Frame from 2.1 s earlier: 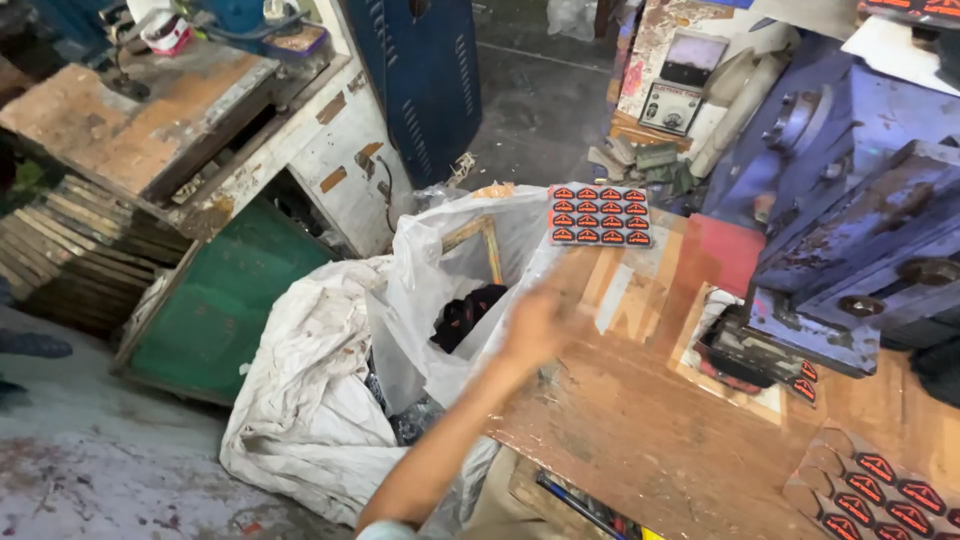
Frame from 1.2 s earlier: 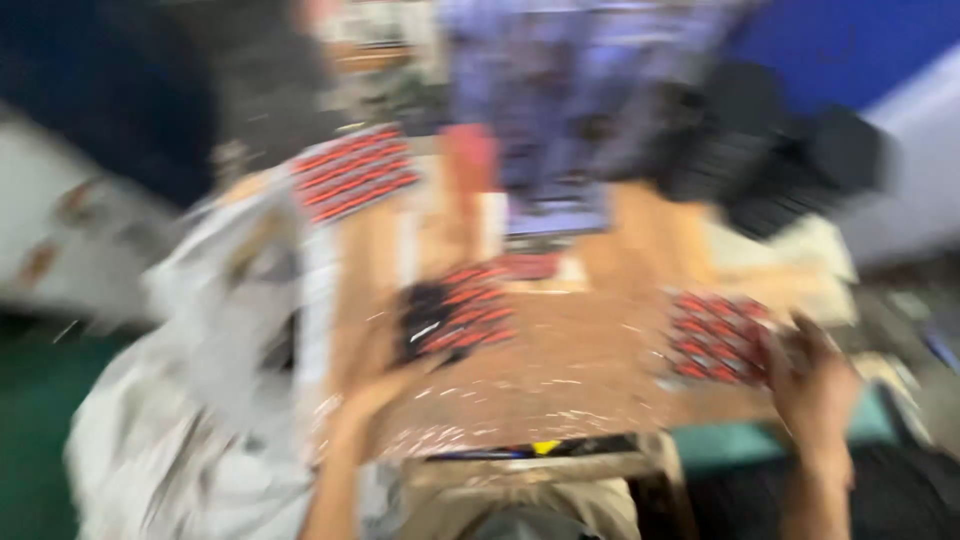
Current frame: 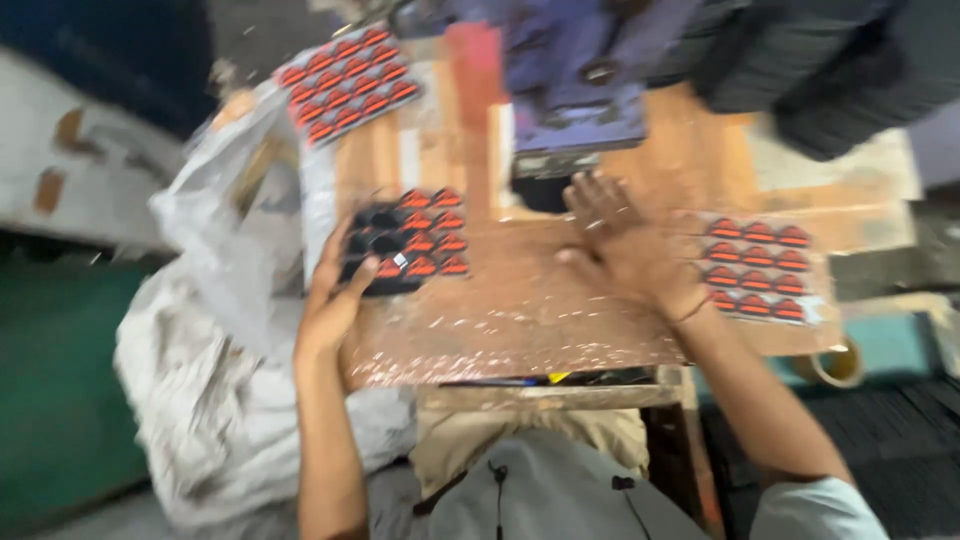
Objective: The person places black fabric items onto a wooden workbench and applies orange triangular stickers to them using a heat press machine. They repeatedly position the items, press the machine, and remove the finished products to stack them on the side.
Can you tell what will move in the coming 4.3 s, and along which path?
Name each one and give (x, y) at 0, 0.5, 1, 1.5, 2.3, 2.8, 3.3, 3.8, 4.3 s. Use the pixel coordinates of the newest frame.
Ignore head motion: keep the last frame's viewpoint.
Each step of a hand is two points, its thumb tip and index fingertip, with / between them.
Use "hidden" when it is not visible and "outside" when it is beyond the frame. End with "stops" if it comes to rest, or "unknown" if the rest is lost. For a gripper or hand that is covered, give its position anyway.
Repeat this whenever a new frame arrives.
clear sheet of orange stickers: (410, 235) (394, 230) (392, 236) (396, 238) (404, 232) (370, 226) stops
black fabric piece: (378, 252) (373, 245) (370, 252) (373, 254) (380, 248) (350, 249) stops
left hand: (377, 263)/(353, 218) (364, 265)/(364, 232) (358, 268)/(360, 238) (360, 269)/(361, 238) (362, 266)/(364, 237) (356, 255)/(305, 215) (531, 219)/(528, 178) (532, 231)/(524, 185) (528, 240)/(525, 197)
right hand: (564, 264)/(577, 200) (577, 258)/(584, 214) (692, 418)/(693, 409) (675, 378)/(680, 375) (698, 423)/(704, 415) (557, 275)/(574, 208) (565, 258)/(577, 198) (566, 253)/(576, 195) (581, 255)/(590, 214)

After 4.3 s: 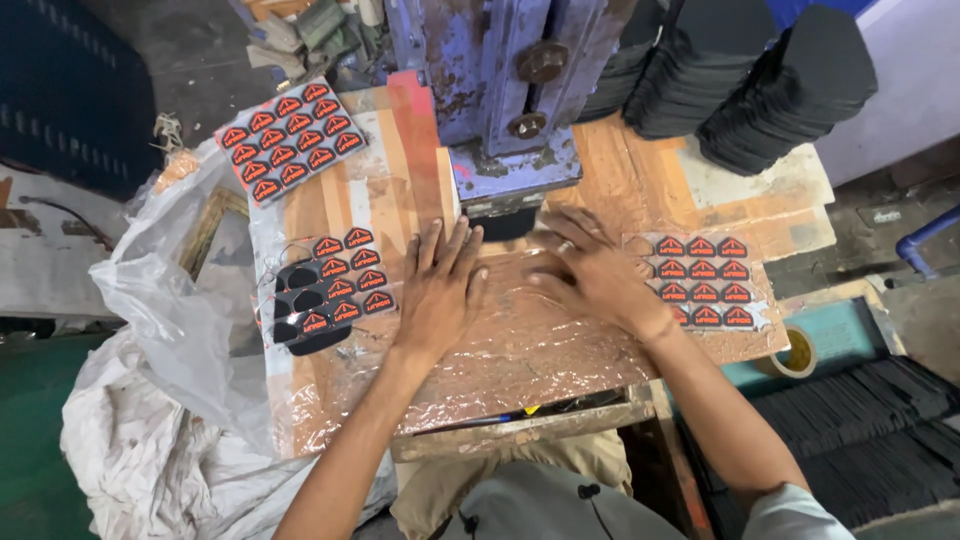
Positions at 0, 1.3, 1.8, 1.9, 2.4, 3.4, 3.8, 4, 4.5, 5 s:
clear sheet of orange stickers: (329, 283) (329, 283) (329, 283) (329, 283) (363, 341) (662, 282) (652, 269) (673, 282) (686, 281) (686, 281)
clear sheet of orange stickers: (694, 280) (521, 236) (524, 231) (528, 237) (528, 237) (528, 237) (528, 237) (526, 248) (478, 296) (412, 344)
black fabric piece: (309, 306) (309, 306) (309, 306) (309, 306) (342, 371) (451, 271) hidden hidden hidden hidden
black fabric piece: (506, 225) (494, 222) (494, 222) (494, 222) (494, 222) (494, 222) (494, 222) (476, 229) (418, 241) (348, 299)
left hand: (484, 271)/(476, 229) (476, 272)/(471, 223) (468, 274)/(461, 218) (411, 278)/(369, 221) (391, 373)/(349, 316) (505, 317)/(497, 288) (334, 255)/(303, 215) (474, 230)/(432, 176) (441, 274)/(421, 242) (373, 317)/(364, 290)
right hand: (537, 281)/(541, 241) (562, 233)/(580, 187) (570, 246)/(572, 234) (587, 264)/(595, 234) (483, 386)/(493, 301) (665, 322)/(666, 313) (688, 279)/(702, 254) (722, 276)/(746, 245) (838, 116)/(851, 92) (856, 103)/(863, 88)

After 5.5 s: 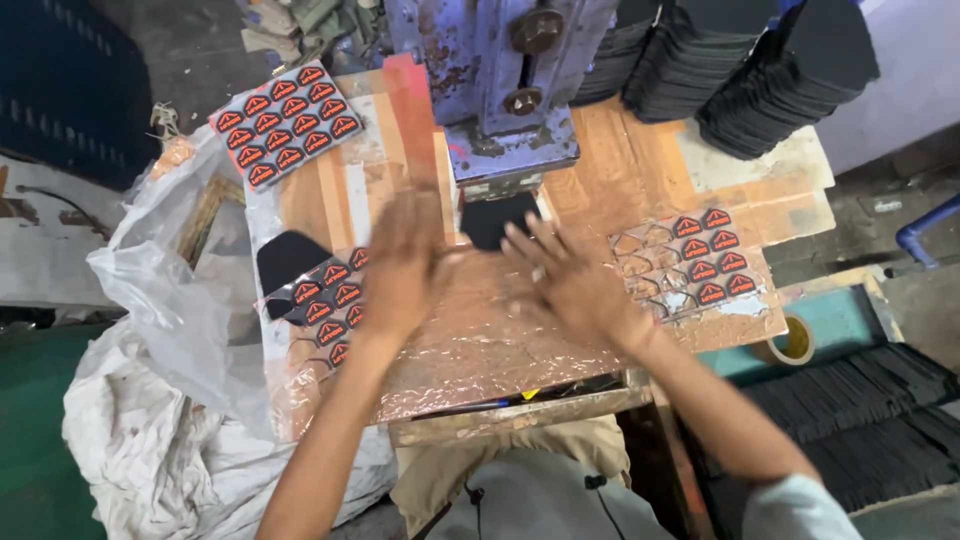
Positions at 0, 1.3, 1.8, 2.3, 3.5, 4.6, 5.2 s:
clear sheet of orange stickers: (684, 266) (749, 301) (508, 228) (504, 228) (507, 229) (507, 229) (502, 238)
clear sheet of orange stickers: (327, 312) (327, 312) (327, 312) (327, 312) (496, 319) (644, 272) (715, 279)
black fabric piece: (293, 270) (293, 270) (293, 270) (293, 270) (447, 274) hidden hidden
black fabric piece: (498, 220) (500, 205) (500, 205) (500, 205) (500, 205) (500, 205) (475, 197)
left hand: (456, 256)/(419, 192) (496, 262)/(478, 210) (474, 258)/(478, 210) (472, 253)/(479, 208) (460, 278)/(460, 268) (392, 222)/(333, 171) (497, 213)/(482, 161)
right hand: (512, 311)/(511, 242) (782, 303)/(782, 300) (542, 226)/(547, 181) (544, 221)/(551, 177) (508, 274)/(508, 257) (695, 240)/(708, 217) (843, 115)/(874, 78)

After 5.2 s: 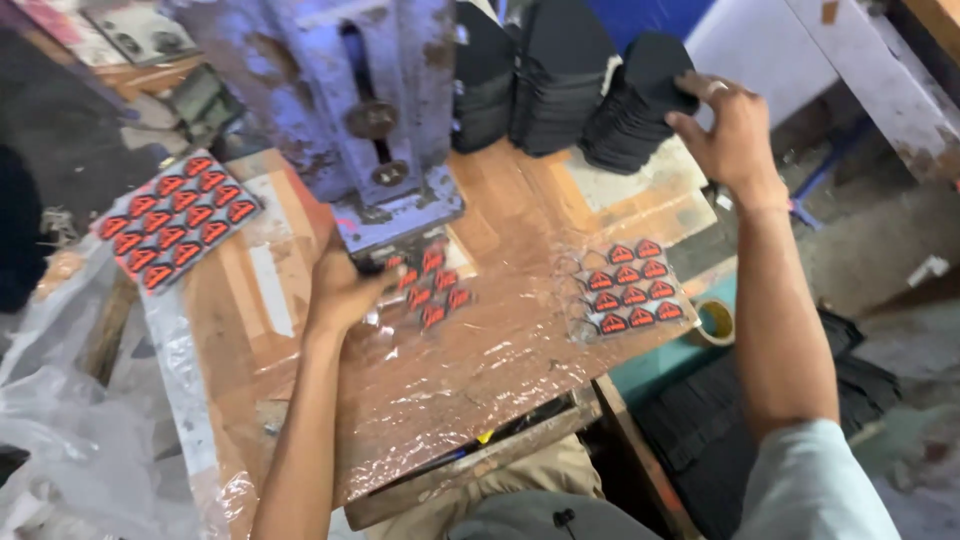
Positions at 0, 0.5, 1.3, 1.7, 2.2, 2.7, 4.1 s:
clear sheet of orange stickers: (413, 293) (272, 399) (243, 407) (243, 407) (243, 407) (243, 407) (253, 398)
clear sheet of orange stickers: (618, 289) (618, 289) (618, 289) (618, 289) (626, 285) (426, 255) (410, 264)
black fabric piece: (375, 261) (227, 338) (217, 347) (217, 347) (217, 347) (217, 347) (205, 346)
black fabric piece: (660, 72) (437, 325) (393, 258) stops
left hand: (400, 271)/(374, 226) (265, 356)/(200, 324) (409, 307)/(384, 265) (411, 309)/(385, 268) (408, 312)/(381, 271) (399, 308)/(383, 269) (250, 353)/(166, 334)
right hand: (673, 119)/(686, 85) (471, 402)/(469, 334) (437, 308)/(427, 247) (444, 304)/(437, 253) (650, 278)/(658, 271) (466, 243)/(463, 205) (492, 276)/(494, 259)

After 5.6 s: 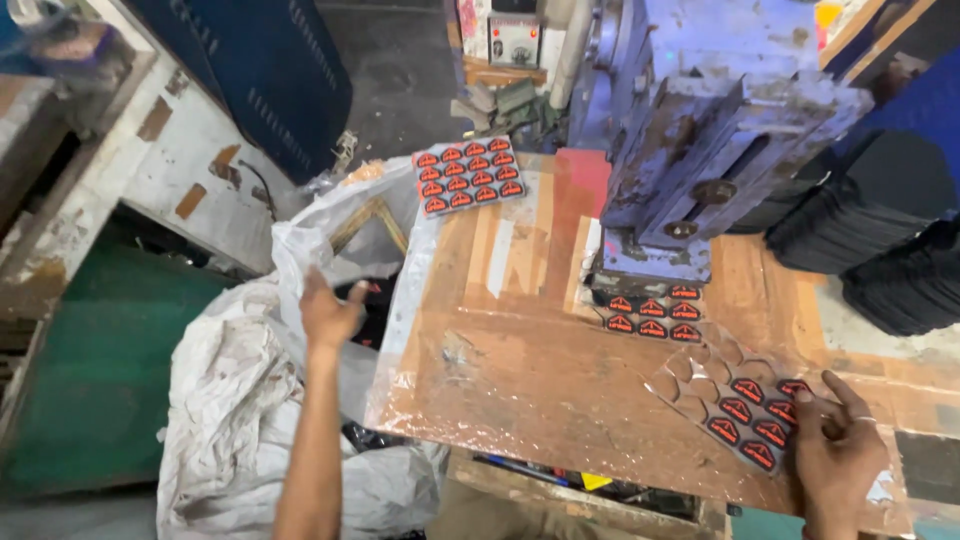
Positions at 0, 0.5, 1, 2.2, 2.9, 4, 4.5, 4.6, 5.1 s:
clear sheet of orange stickers: (735, 402) (807, 422) (807, 422) (807, 422) (844, 448) (604, 305) stops
clear sheet of orange stickers: (645, 312) (641, 312) (572, 347) (452, 322) (452, 322) (452, 322) (452, 322) (472, 322) (554, 391)
black fabric piece: (618, 299) (594, 272) (549, 293) (432, 294) (432, 294) (432, 294) (432, 294) (452, 289) (523, 348)
left hand: (367, 280)/(317, 261) (620, 291)/(597, 247) (561, 327)/(546, 283) (597, 342)/(595, 293) (590, 338)/(592, 293) (580, 328)/(591, 290) (550, 322)/(548, 287) (482, 313)/(457, 267) (525, 369)/(509, 326)

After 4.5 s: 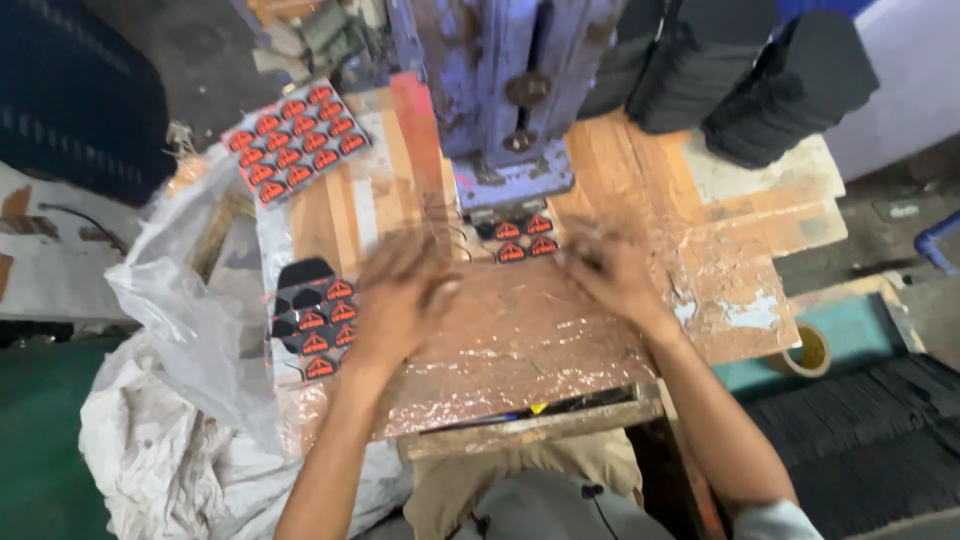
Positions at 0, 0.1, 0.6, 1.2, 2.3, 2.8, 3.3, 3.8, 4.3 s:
clear sheet of orange stickers: (502, 235) (502, 235) (502, 235) (502, 235) (521, 243) (500, 246) (395, 320) (377, 335) (358, 328)
clear sheet of orange stickers: (315, 327) (350, 325) (458, 372) (561, 409) (701, 291) stops
black fabric piece: (305, 293) (325, 287) (417, 332) (475, 334) hidden hidden hidden hidden hidden
black fabric piece: (499, 226) (499, 226) (499, 226) (499, 226) (467, 215) (454, 208) (354, 286) (359, 293) (339, 285)
black fabric piece: hidden hidden hidden hidden hidden hidden (831, 78) (825, 84) (561, 290)
left hand: (446, 286)/(432, 249) (371, 300)/(324, 257) (430, 350)/(399, 310) (499, 309)/(492, 289) (503, 231)/(448, 166) (478, 241)/(453, 203) (386, 319)/(353, 272) (362, 307)/(360, 274) (350, 306)/(335, 267)
right hand: (567, 255)/(569, 244) (586, 281)/(589, 268) (500, 346)/(501, 306) (596, 368)/(597, 359) (774, 236)/(791, 222) unknown

